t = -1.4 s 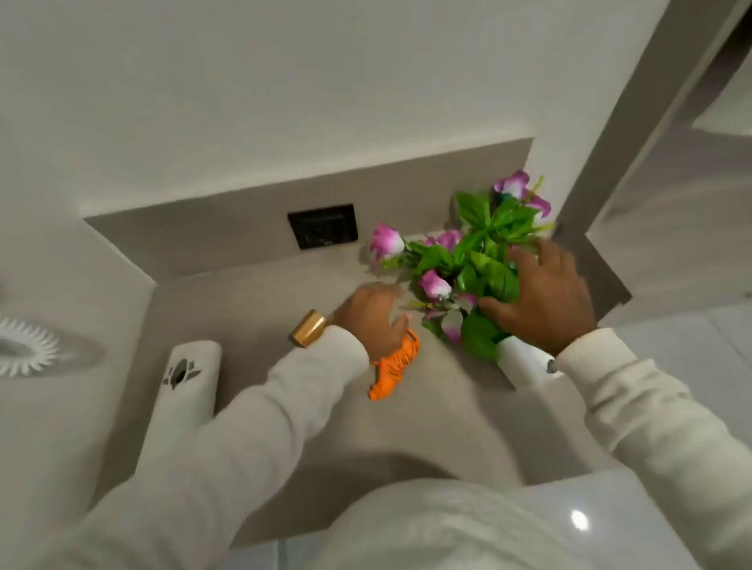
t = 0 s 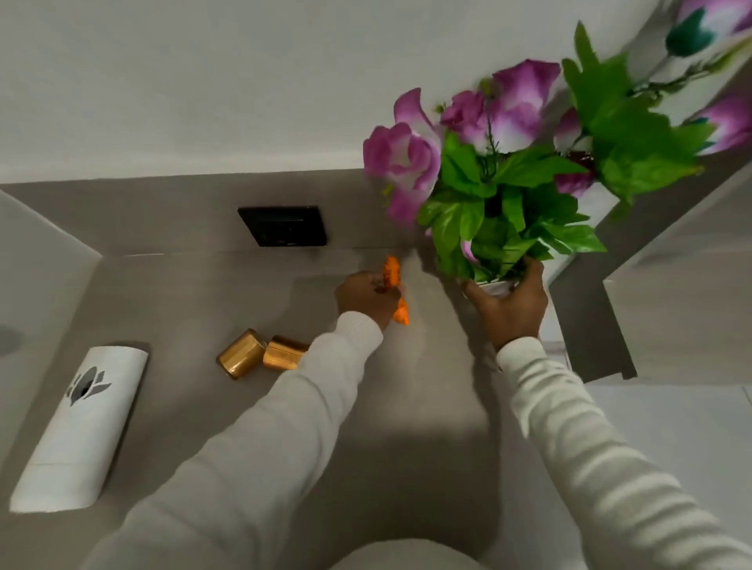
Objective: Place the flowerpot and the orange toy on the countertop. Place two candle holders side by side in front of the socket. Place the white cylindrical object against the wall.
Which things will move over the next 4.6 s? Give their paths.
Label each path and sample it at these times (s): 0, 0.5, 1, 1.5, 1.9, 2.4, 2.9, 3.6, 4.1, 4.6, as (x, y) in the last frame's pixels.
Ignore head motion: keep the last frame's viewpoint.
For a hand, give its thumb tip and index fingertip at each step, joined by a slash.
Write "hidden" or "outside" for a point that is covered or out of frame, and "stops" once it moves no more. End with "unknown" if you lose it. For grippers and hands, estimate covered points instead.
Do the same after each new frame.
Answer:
white flowerpot with purple flowers: (515, 206) (485, 219) stops
gold candle holder: (241, 354) (234, 348) (227, 343) (255, 291) (261, 259) stops
gold candle holder: (284, 354) (284, 354) (288, 338) (308, 294) (321, 256) stops
white cylindrical air freshener: (80, 427) (80, 427) (80, 427) (80, 427) (80, 427) (102, 418) (42, 360) (71, 259) (72, 235) (66, 240)
left hand: (399, 292)/(400, 300) (262, 325)/(258, 301) (245, 360)/(226, 326) (267, 312)/(251, 284) (275, 282)/(254, 253) (120, 406)/(65, 365) (92, 368)/(3, 347) (113, 283)/(69, 290) (117, 267)/(74, 277) (263, 289)/(235, 260)
right hand: (461, 279)/(507, 258) (339, 369)/(355, 331) (268, 359)/(287, 331) (288, 310)/(311, 284) (299, 274)/(340, 248) (171, 419)/(198, 365) (149, 415)/(168, 356) (153, 372)/(167, 318) (150, 360)/(169, 310) (293, 291)/(327, 274)

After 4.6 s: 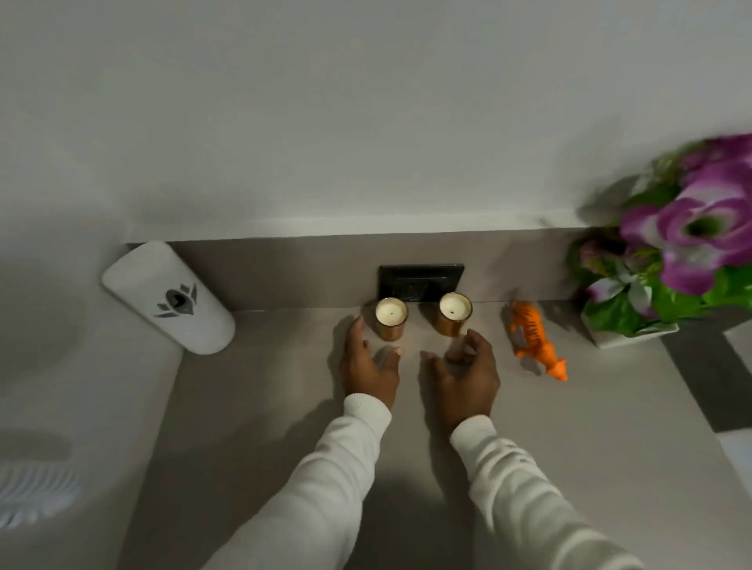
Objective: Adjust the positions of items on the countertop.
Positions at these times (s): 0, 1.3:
white flowerpot with purple flowers: (660, 273) (712, 264)
left hand: (398, 351)/(362, 319) (578, 376)/(557, 319)
right hand: (431, 352)/(463, 333) (616, 339)/(675, 309)

